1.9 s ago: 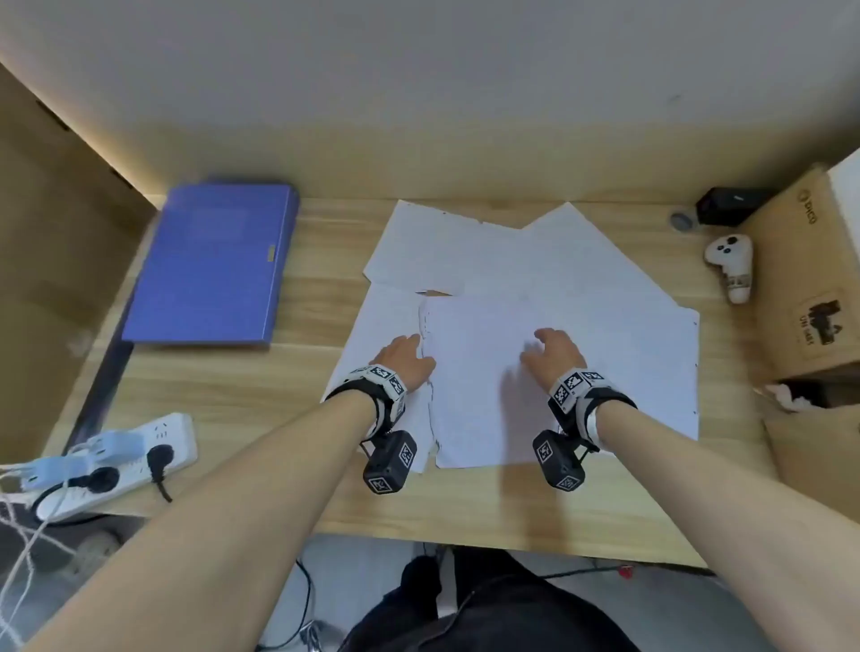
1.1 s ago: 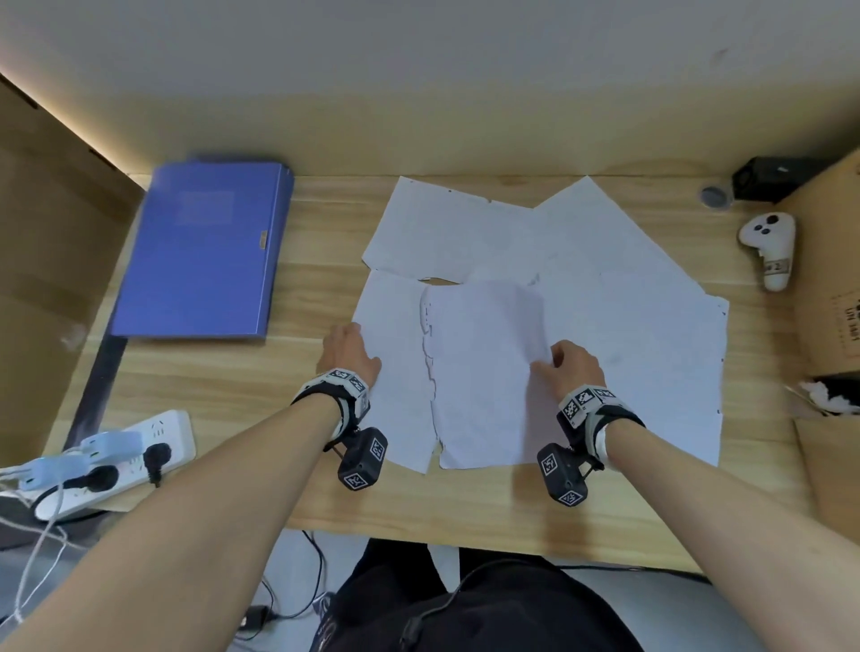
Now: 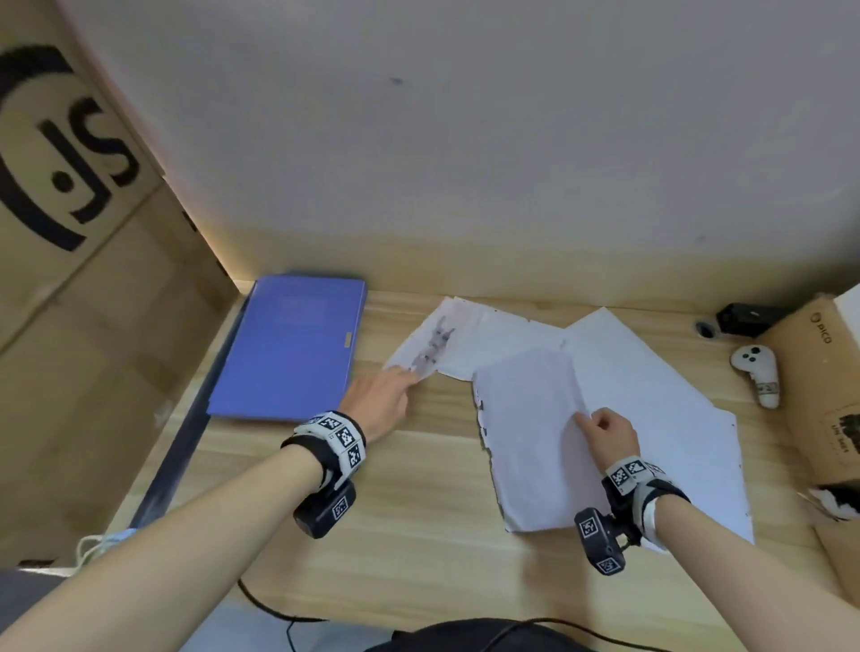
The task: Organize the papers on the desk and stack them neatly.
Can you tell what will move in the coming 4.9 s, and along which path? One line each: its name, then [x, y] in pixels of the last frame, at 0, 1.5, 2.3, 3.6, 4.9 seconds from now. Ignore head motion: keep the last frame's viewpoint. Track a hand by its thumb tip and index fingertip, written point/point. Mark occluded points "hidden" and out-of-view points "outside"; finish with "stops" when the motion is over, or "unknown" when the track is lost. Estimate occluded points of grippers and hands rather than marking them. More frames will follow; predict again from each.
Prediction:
white hole-punched sheet: [430, 343] [390, 429] stops
white sheet with torn edge: [535, 437] [451, 455] [441, 473] stops
white sheet with small table: [494, 336] [494, 336] [494, 336] [552, 344] [512, 439]
white sheet with printed text: [692, 470] [692, 470] [692, 470] [651, 467] [604, 418]
left hand: [398, 388]/[418, 379] [369, 466]/[384, 450] [493, 365]/[496, 363] [549, 323]/[553, 320] [460, 438]/[482, 449]
right hand: [579, 417]/[594, 431] [403, 469]/[406, 470] [620, 402]/[621, 402] [703, 466]/[723, 476] [608, 389]/[621, 383]

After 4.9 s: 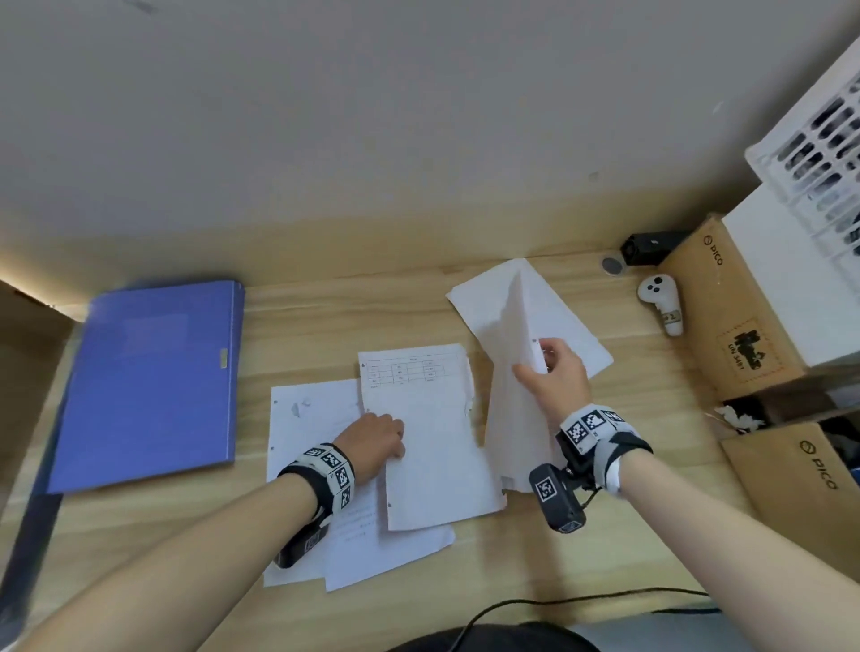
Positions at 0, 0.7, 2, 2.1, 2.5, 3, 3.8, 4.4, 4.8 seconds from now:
white sheet with small table: [430, 433] [371, 414] stops
white sheet with printed text: [520, 390] [441, 427] [434, 452] stops
white sheet with printed form: [544, 316] [544, 316] [528, 329] [528, 331] [535, 343] [447, 313] [421, 334] [426, 449] [446, 411]
left hand: [372, 447]/[399, 451] [370, 461]/[357, 482] [382, 457]/[370, 457] [382, 457]/[371, 457] [381, 456]/[371, 456] [401, 362]/[407, 313] [375, 341]/[380, 338] [429, 411]/[405, 413] [387, 359]/[377, 355]
right hand: [516, 365]/[529, 354] [414, 431]/[413, 440] [521, 402]/[529, 384] [524, 403]/[530, 387] [544, 398]/[540, 401] [515, 365]/[495, 365] [481, 337]/[513, 310] [444, 398]/[453, 393] [504, 376]/[501, 373]

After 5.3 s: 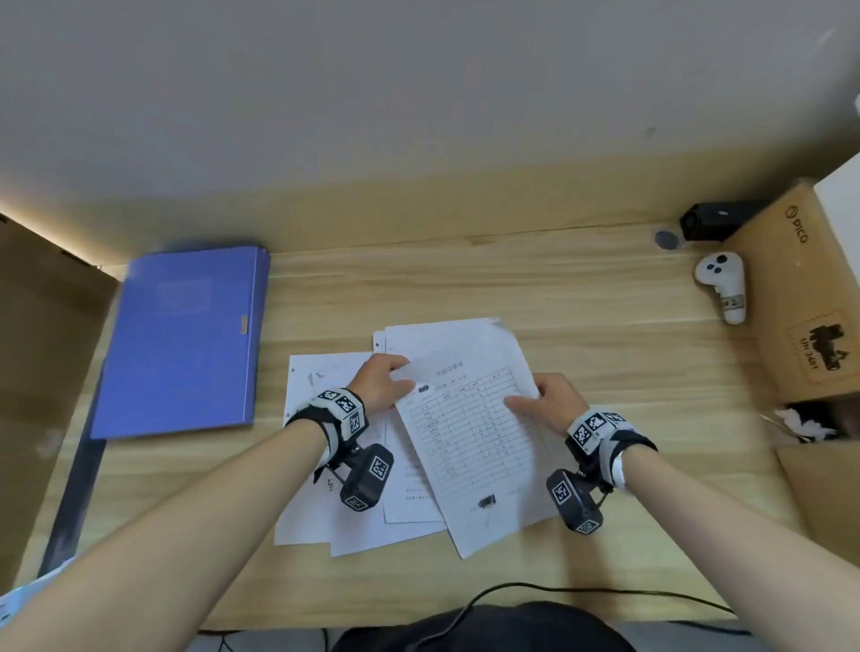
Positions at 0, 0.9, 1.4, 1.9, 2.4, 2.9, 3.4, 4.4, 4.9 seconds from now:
white hole-punched sheet: [306, 457] [306, 457] [306, 457] [306, 457] [306, 457] [306, 457] [281, 439] hidden hidden
white sheet with small table: [382, 379] [382, 379] [382, 379] [370, 393] hidden hidden hidden hidden hidden
white sheet with printed form: [477, 441] [465, 415] [510, 411] [468, 422] [456, 419] [419, 427] [373, 456] [408, 353] [417, 404]
left hand: [410, 381]/[414, 376] [421, 411]/[422, 399] [392, 398]/[396, 392] [397, 408]/[398, 411] [413, 401]/[413, 392] [358, 416]/[362, 402] [287, 446]/[290, 445] [347, 363]/[343, 331] [382, 390]/[378, 364]
right hand: [507, 399]/[508, 394] [491, 389]/[521, 381] [552, 376]/[559, 370] [512, 384]/[515, 377] [495, 390]/[497, 386] [454, 401]/[461, 388] [406, 428]/[418, 422] [447, 355]/[461, 317] [456, 380]/[465, 356]

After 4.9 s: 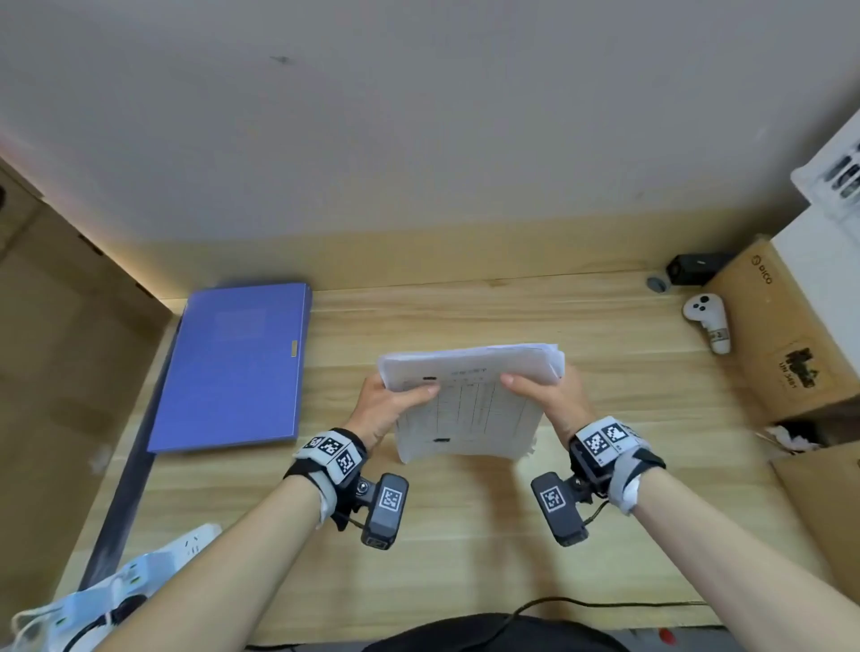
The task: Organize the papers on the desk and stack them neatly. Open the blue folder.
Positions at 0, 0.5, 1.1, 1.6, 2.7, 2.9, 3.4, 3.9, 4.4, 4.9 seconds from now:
white sheet with printed form: [470, 401] [499, 401] [565, 455] [569, 455] [570, 441] stops
blue box folder: [232, 364] [232, 364] [232, 364] [232, 364] [244, 362] [245, 364] [325, 381] [413, 420] stops
left hand: [439, 390]/[434, 370] [472, 398]/[463, 378] [509, 437]/[512, 436] [508, 439]/[505, 435] [189, 375]/[168, 365] [189, 384]/[155, 375] [267, 397]/[250, 387] [366, 439]/[350, 423] [459, 464]/[425, 424] [480, 443]/[439, 450]
right hand: [504, 380]/[508, 362] [529, 385]/[536, 369] [588, 413]/[589, 405] [599, 409]/[605, 391] [303, 369]/[313, 360] [289, 379]/[301, 364] [376, 400]/[381, 382] [470, 445]/[464, 430] [520, 426]/[509, 419] [525, 438]/[519, 434]

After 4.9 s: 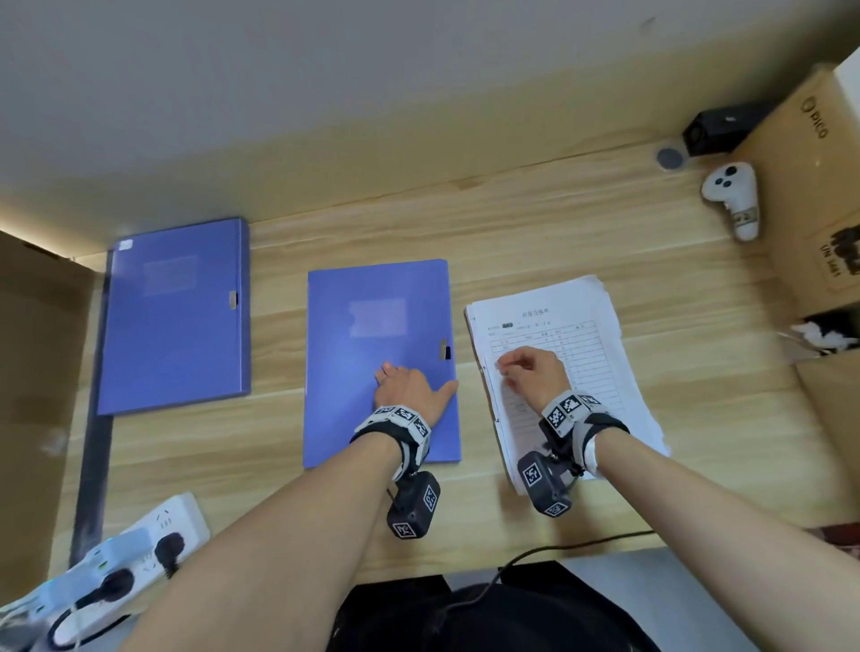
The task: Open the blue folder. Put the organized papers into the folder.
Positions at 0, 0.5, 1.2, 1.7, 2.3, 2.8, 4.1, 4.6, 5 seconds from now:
white sheet with printed form: [562, 380] [562, 380] [562, 380] [562, 380] [562, 380] [562, 380] [569, 271] [544, 281] [389, 323]
blue box folder: [380, 360] [384, 368] [324, 377] [328, 368] [333, 354] [351, 352] stops
left hand: [453, 384]/[411, 393] [398, 365]/[382, 391] [163, 402]/[169, 308] [247, 413]/[247, 367] [276, 379]/[271, 366] [451, 376]/[462, 334] [527, 297]/[515, 273] [516, 306]/[497, 290] [354, 333]/[342, 331]
right hand: [507, 370]/[498, 367] [464, 360]/[447, 355] [411, 369]/[405, 356] [414, 376]/[416, 330] [439, 345]/[433, 315] [588, 358]/[605, 332] [627, 278]/[630, 258] [581, 282]/[584, 261] [431, 314]/[434, 294]

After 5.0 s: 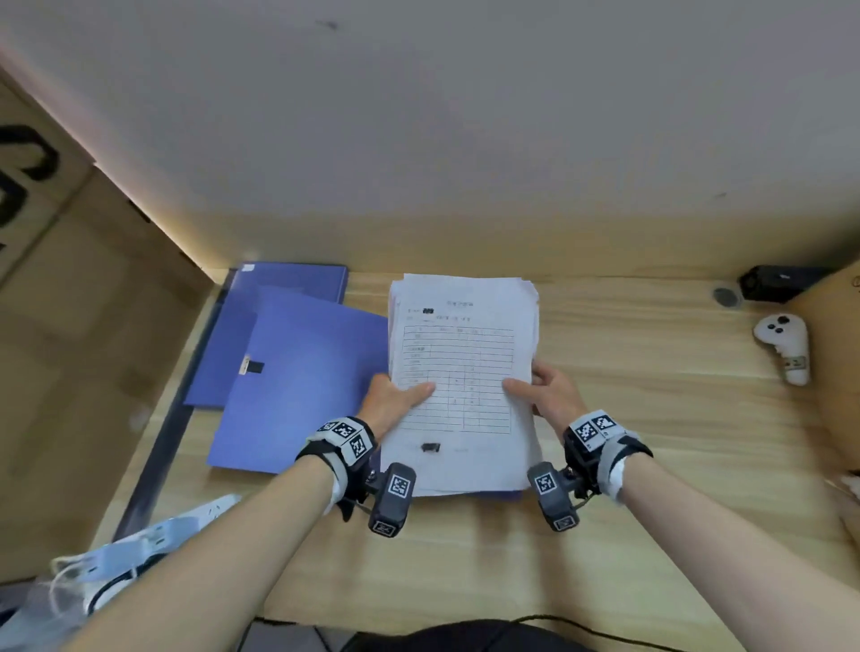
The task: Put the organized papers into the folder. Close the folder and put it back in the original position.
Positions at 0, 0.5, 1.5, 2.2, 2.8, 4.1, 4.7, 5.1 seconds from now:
white sheet with printed form: [462, 383] [336, 390] [385, 396] [418, 395] [420, 395] [450, 395] stops
blue box folder: [356, 393] [356, 393] [361, 388] [377, 385] [393, 386] [418, 394] [420, 398] [416, 402]
left hand: [438, 385]/[422, 380] [311, 383]/[302, 384] [363, 387]/[349, 391] [386, 399]/[384, 387] [374, 398]/[384, 387] [440, 394]/[425, 388] [438, 405]/[422, 384] [369, 397]/[361, 374]
right hand: [504, 383]/[507, 368] [471, 425]/[485, 387] [473, 425]/[482, 389] [474, 424]/[482, 387] [474, 422]/[473, 415] [489, 430]/[489, 393] [489, 431]/[488, 393] [494, 425]/[497, 383]

